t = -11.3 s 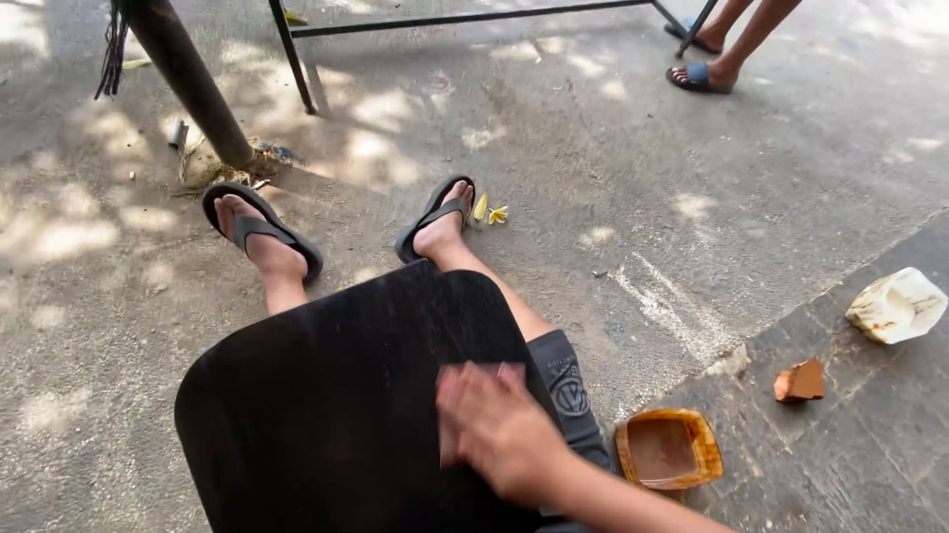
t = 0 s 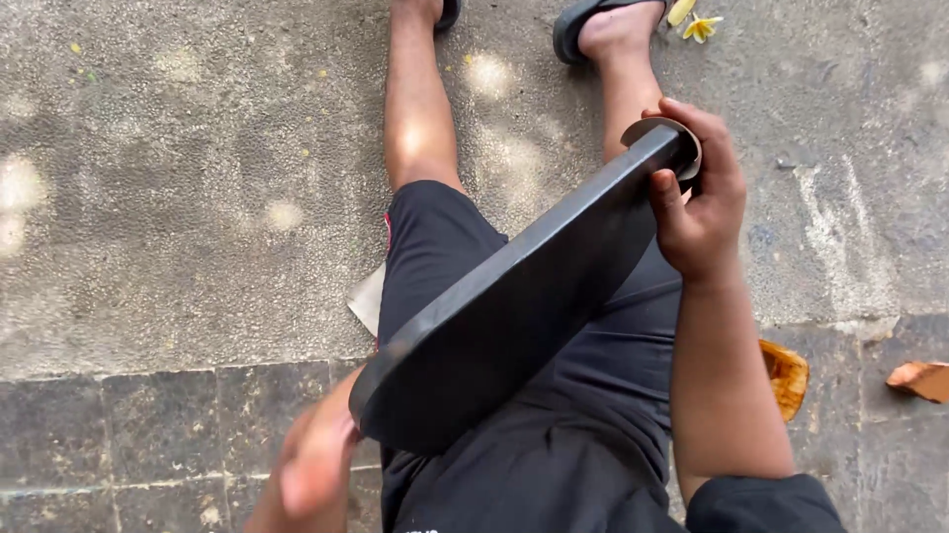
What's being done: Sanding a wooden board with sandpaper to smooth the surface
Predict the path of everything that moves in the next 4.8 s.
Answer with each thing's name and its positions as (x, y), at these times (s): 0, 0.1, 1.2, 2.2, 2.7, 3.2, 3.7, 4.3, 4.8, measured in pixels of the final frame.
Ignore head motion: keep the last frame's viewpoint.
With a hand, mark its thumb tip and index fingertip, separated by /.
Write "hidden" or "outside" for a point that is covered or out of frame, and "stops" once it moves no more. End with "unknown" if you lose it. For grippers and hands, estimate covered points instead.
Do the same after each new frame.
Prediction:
black wooden board: (519, 296) (525, 291) (546, 275) (547, 294) (584, 270) (602, 293) (693, 305) (608, 295) (674, 311)
reddish-brown sandpaper sheet: (667, 141) (679, 142) (678, 197) (706, 204) (573, 303) (647, 317) (752, 307) (891, 243) (838, 339)
right hand: (650, 171)/(665, 111) (665, 160)/(676, 106) (643, 267)/(634, 191) (692, 216)/(690, 155) (533, 362)/(520, 284) (599, 344)/(610, 268) (736, 277)/(748, 259) (830, 255)/(890, 180) (750, 372)/(781, 270)

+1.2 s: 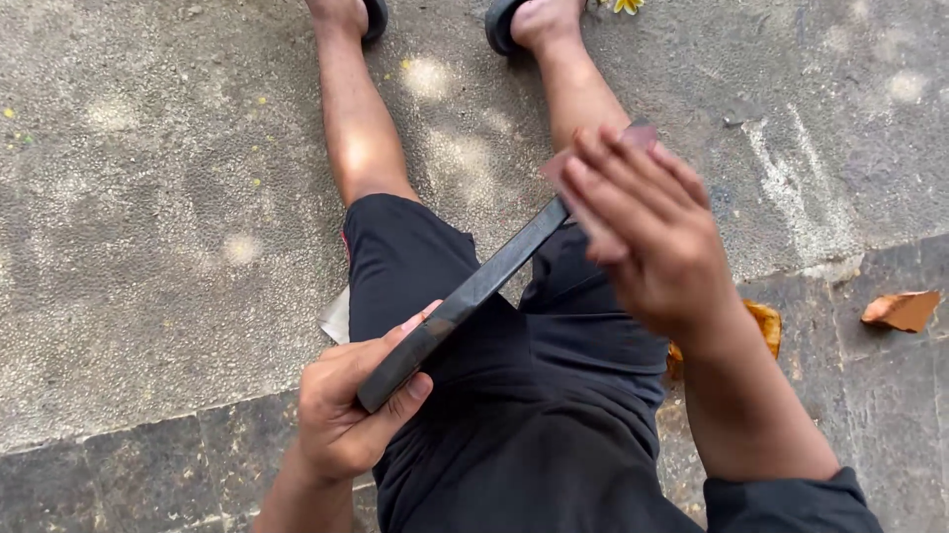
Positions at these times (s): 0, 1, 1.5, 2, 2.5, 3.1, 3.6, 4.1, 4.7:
black wooden board: (489, 278) (492, 297) (522, 269) (532, 293) (623, 290) (546, 291) (613, 297) (605, 311) (675, 333)
reddish-brown sandpaper sheet: (596, 185) (630, 185) (504, 307) (573, 311) (678, 284) (785, 206) (753, 306) (913, 246) (807, 316)
left hand: (429, 388)/(426, 332) (428, 401)/(428, 346) (447, 388)/(453, 316) (460, 382)/(505, 286) (577, 347)/(574, 303) (420, 378)/(402, 359) (477, 375)/(475, 335) (501, 379)/(502, 339) (557, 403)/(563, 347)
right hand: (572, 259)/(557, 183) (617, 200)/(609, 139) (474, 371)/(451, 295) (533, 345)/(531, 268) (662, 256)/(665, 238) (733, 225)/(775, 144) (679, 350)/(694, 246) (832, 273)/(867, 196) (698, 364)/(723, 266)

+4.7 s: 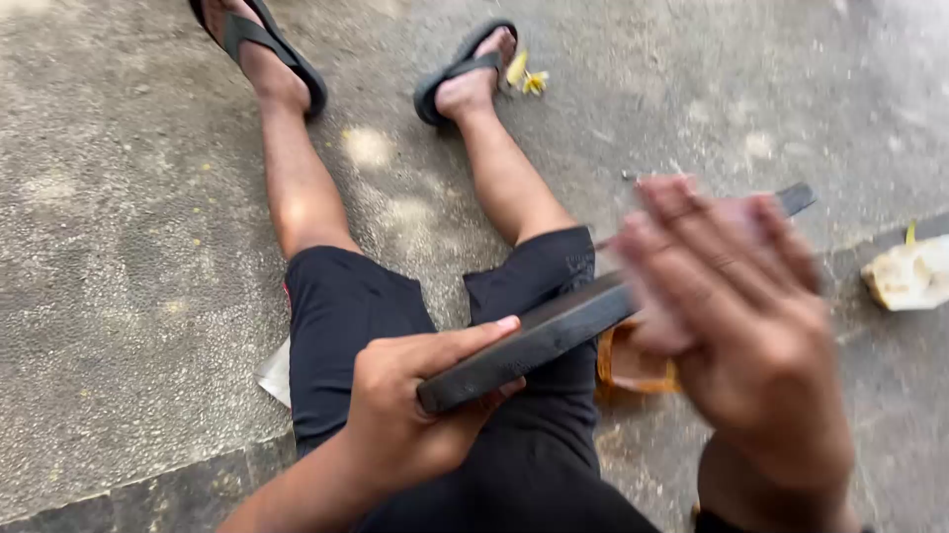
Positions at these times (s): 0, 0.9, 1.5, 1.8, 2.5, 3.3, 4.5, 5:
black wooden board: (601, 308) (639, 248) (559, 321) (527, 330) (351, 322) (377, 317) (408, 253) (366, 309)
reddish-brown sandpaper sheet: (690, 266) (533, 303) (605, 309) (604, 296) (531, 224) (479, 221) (343, 348) (447, 181)
left hand: (510, 392)/(508, 334) (486, 370)/(486, 352) (537, 367)/(535, 317) (493, 369)/(493, 298) (206, 509)/(242, 394) (276, 434)/(235, 400) (318, 400)/(301, 360) (335, 394)/(301, 350)
right hand: (618, 323)/(623, 240) (520, 377)/(475, 341) (582, 313)/(572, 266) (572, 274)/(585, 254) (495, 217)/(499, 176) (482, 241)/(456, 200) (351, 383)/(294, 339) (443, 229)/(411, 198)

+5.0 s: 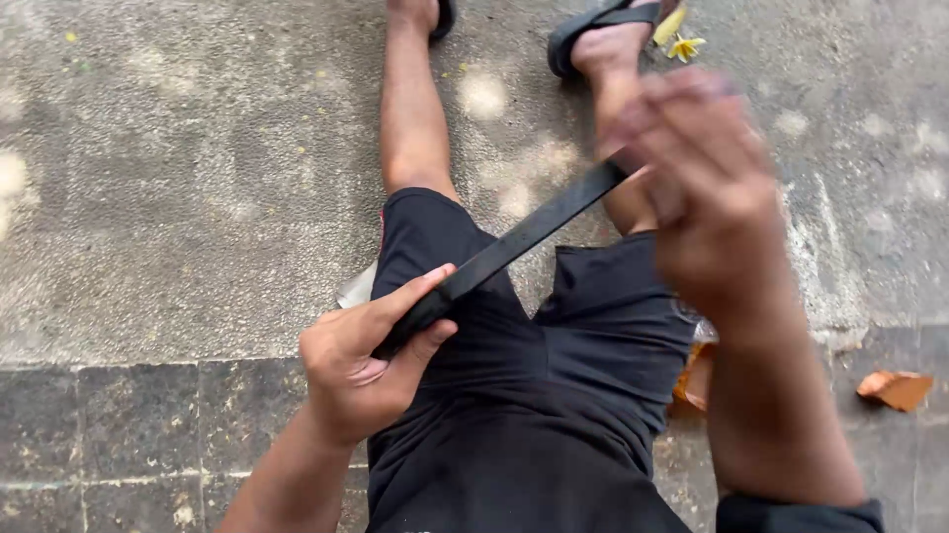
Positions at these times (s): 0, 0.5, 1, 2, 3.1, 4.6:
black wooden board: (512, 249) (445, 249) (435, 235) (403, 277) (448, 244) (398, 293)
reddish-brown sandpaper sheet: (652, 133) (586, 194) (508, 235) hidden (528, 167) (557, 184)
left hand: (457, 323)/(442, 273) (422, 297)/(412, 230) (428, 269)/(432, 217) (416, 290)/(375, 267) (434, 263)/(393, 174) (266, 391)/(232, 364)
right hand: (623, 187)/(602, 142) (567, 215)/(565, 133) (501, 235)/(477, 180) (557, 240)/(526, 192) (541, 185)/(533, 108) (573, 203)/(536, 129)

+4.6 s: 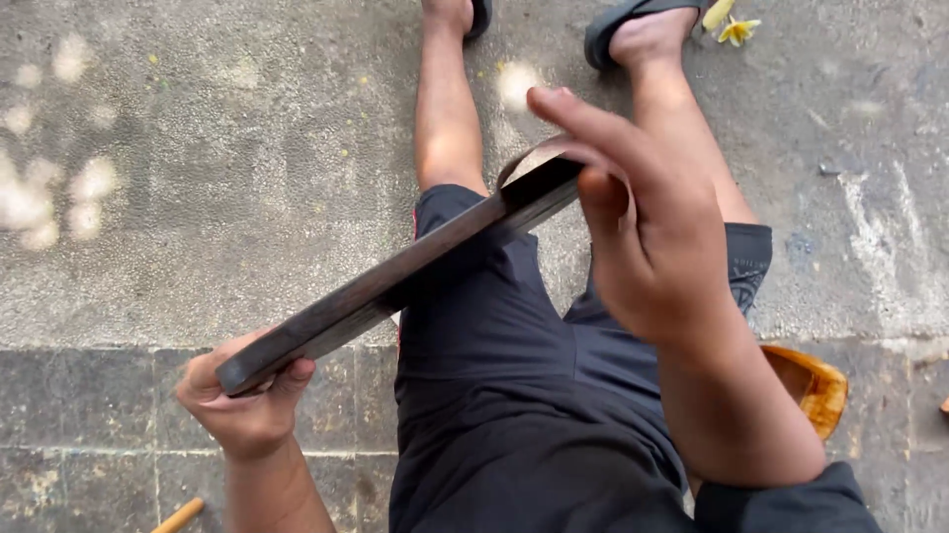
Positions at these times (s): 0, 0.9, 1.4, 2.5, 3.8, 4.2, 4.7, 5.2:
black wooden board: (415, 274) (398, 303) (431, 263) (446, 263) (426, 264) (418, 232) (370, 265) (370, 276)
reddish-brown sandpaper sheet: (564, 155) (449, 295) (539, 135) (501, 249) (551, 193) (578, 192) (521, 210) (513, 214)
left hand: (301, 370)/(270, 344) (368, 349)/(330, 312) (374, 339)/(340, 303) (389, 339)/(374, 291) (378, 326)/(357, 275) (359, 313)/(337, 268) (368, 297)/(359, 268) (376, 296)/(366, 271)
right hand: (578, 172)/(542, 100) (449, 275)/(422, 200) (515, 189)/(510, 117) (465, 337)/(479, 235) (531, 203)/(538, 138) (557, 183)/(547, 102) (489, 255)/(458, 191) (513, 238)/(481, 190)

